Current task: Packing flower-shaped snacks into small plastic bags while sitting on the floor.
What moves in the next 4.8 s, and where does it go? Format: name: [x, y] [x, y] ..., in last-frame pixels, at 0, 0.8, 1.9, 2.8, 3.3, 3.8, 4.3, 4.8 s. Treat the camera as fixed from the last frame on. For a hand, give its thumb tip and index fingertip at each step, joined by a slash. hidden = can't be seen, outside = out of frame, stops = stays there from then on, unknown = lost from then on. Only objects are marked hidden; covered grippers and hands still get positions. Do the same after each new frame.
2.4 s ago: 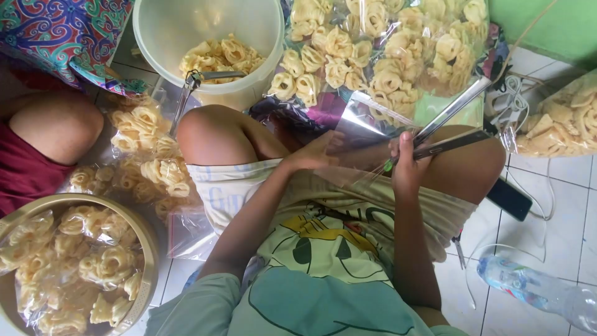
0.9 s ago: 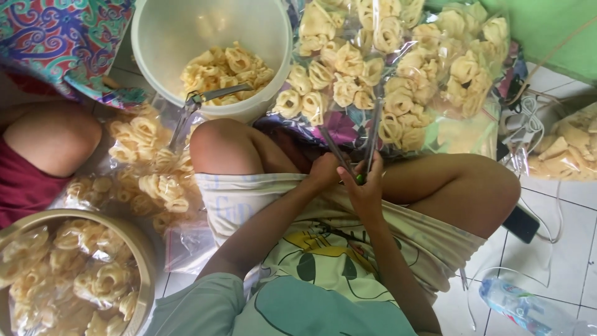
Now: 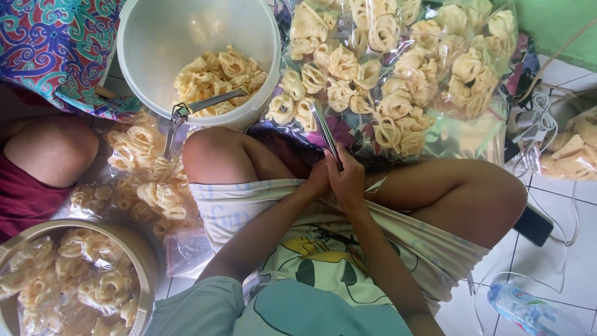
metal tongs with green hinge: [328, 138] [331, 140] [364, 127] [471, 109] [467, 117] [459, 138] stops
empty clear plastic bag: [359, 185] [360, 187] [367, 187] [360, 188] [351, 193] [346, 194] hidden hidden
small bag of flower snacks: [403, 119] [403, 119] [403, 119] [403, 119] [403, 119] [403, 119] [380, 144] [345, 164]
left hand: [347, 163]/[345, 171] [347, 168]/[345, 173] [346, 170]/[348, 159] [352, 170]/[348, 168] [339, 166]/[335, 167] [335, 170]/[325, 162] [368, 171]/[365, 136] [327, 137]/[338, 137]
right hand: [325, 150]/[335, 143] [325, 151]/[335, 142] [357, 142]/[343, 147] [455, 120]/[486, 114] [437, 121]/[486, 115] [424, 118]/[451, 112] [367, 168]/[364, 148] [371, 147]/[383, 128]

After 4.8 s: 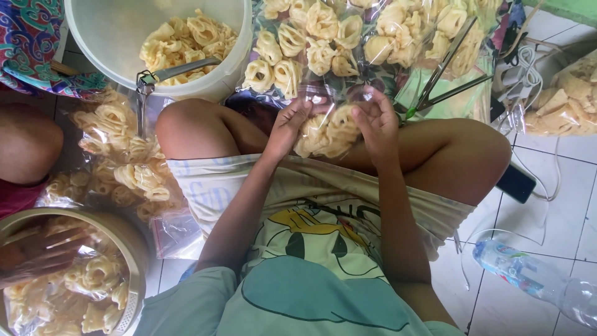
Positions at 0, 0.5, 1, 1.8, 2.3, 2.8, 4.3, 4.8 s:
small bag of flower snacks: [328, 129] [323, 139] [326, 150] [325, 144] [330, 145] [326, 144] [318, 126] [328, 112]
left hand: [308, 101]/[320, 101] [318, 109]/[329, 101] [318, 122]/[334, 119] [319, 127]/[323, 129] [327, 122]/[328, 124] [328, 117]/[331, 124] [266, 88]/[277, 82] [294, 70]/[305, 62]
right hand: [354, 109]/[367, 88] [340, 119]/[343, 111] [324, 120]/[330, 113] [331, 120]/[328, 117] [334, 122]/[334, 115] [341, 115]/[335, 115] [383, 132]/[377, 102] [359, 93]/[358, 77]

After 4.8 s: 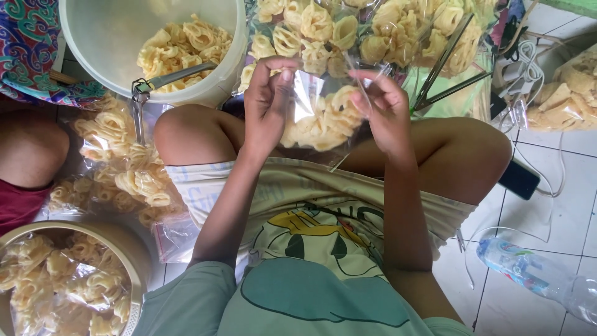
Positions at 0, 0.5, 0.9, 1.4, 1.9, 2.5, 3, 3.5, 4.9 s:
small bag of flower snacks: [323, 114] [324, 105] [325, 121] [317, 111] [313, 110] [318, 117] [314, 123] [325, 127] [299, 143]
left hand: [286, 73]/[297, 65] [301, 66]/[307, 59] [298, 75]/[307, 67] [287, 67]/[292, 68] [279, 65]/[283, 47] [286, 71]/[297, 63] [279, 75]/[288, 66] [298, 88]/[307, 78] [253, 101]/[257, 111]
right hand: [354, 94]/[352, 78] [372, 90]/[379, 73] [380, 108]/[372, 103] [413, 100]/[398, 108] [368, 142]/[390, 127] [369, 136]/[366, 115] [341, 167]/[344, 128] [372, 98]/[373, 85] [353, 123]/[350, 120]

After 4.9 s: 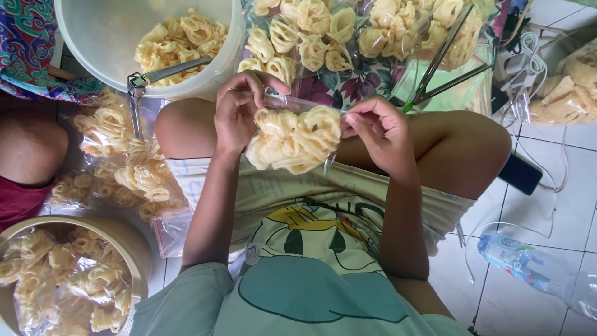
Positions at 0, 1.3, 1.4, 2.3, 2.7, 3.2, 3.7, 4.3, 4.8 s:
small bag of flower snacks: [294, 137] [94, 254] [80, 262] [87, 250] stops
small bag of flower snacks: [326, 35] [326, 35] [326, 35] [322, 98] [333, 117] [359, 87] [346, 85] [322, 60] [320, 71]
right hand: [350, 116]/[347, 113] [329, 97]/[330, 97] [328, 81]/[330, 78] [361, 101]/[360, 96] [393, 92]/[381, 64] [398, 61]/[395, 56] [355, 65]/[359, 51] [503, 76]/[506, 76] [371, 81]/[367, 78]

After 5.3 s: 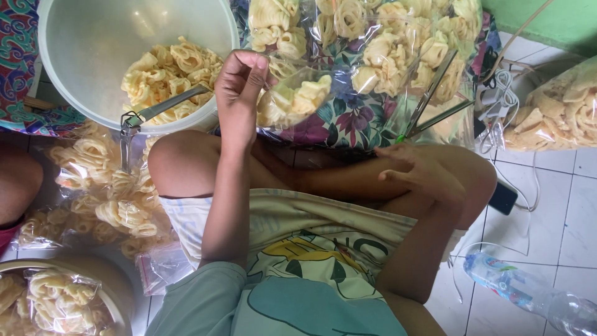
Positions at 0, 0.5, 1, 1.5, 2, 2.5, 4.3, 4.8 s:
small bag of flower snacks: [292, 98] [325, 129] [335, 134] [360, 136] [352, 135] [351, 135] [46, 307] [56, 316]
left hand: [262, 62]/[266, 67] [296, 76]/[305, 82] [318, 100]/[338, 80] [293, 82]/[310, 87] [330, 102]/[338, 87] [324, 95]/[333, 90] outside [275, 130]/[242, 104]
right hand: [380, 176]/[374, 148] [353, 143]/[365, 99] [383, 115]/[381, 105] [409, 117]/[408, 113] [396, 119]/[393, 111] [398, 113]/[396, 104] [336, 127]/[340, 114] [318, 146]/[327, 137]

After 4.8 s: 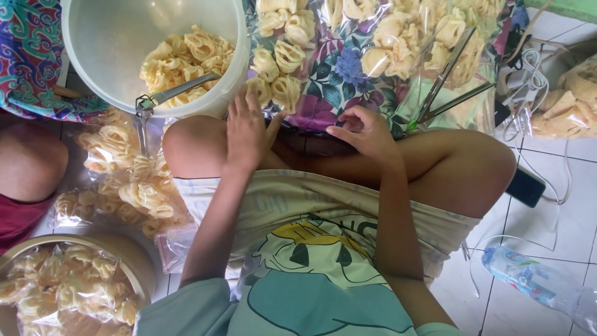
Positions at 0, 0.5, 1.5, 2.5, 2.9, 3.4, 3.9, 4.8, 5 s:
metal tongs with green hinge: [445, 89] [445, 89] [445, 89] [446, 85] [459, 79] [457, 63] [405, 73] [444, 63] [425, 73]
small bag of flower snacks: [275, 75] [287, 97] [327, 106] [303, 80] [300, 70] [300, 79] [295, 80] [291, 88] [298, 93]
single flower-shaped snack: hidden hidden [356, 44] [356, 44] [356, 44] [356, 44] [356, 44] [393, 26] [367, 46]
left hand: [287, 116]/[255, 90] [293, 145]/[266, 125] [290, 93]/[292, 71] [312, 90]/[297, 52] [306, 89]/[282, 45] [295, 81]/[292, 55] [291, 74]/[291, 53] [295, 88]/[300, 69] [299, 92]/[305, 70]
right hand: [329, 132]/[340, 123] [312, 104]/[323, 90] [345, 105]/[343, 95] [419, 107]/[459, 93] [452, 112]/[490, 95] [451, 91]/[468, 89] [406, 87]/[434, 76] [466, 77]/[477, 70] [452, 86]/[469, 75]

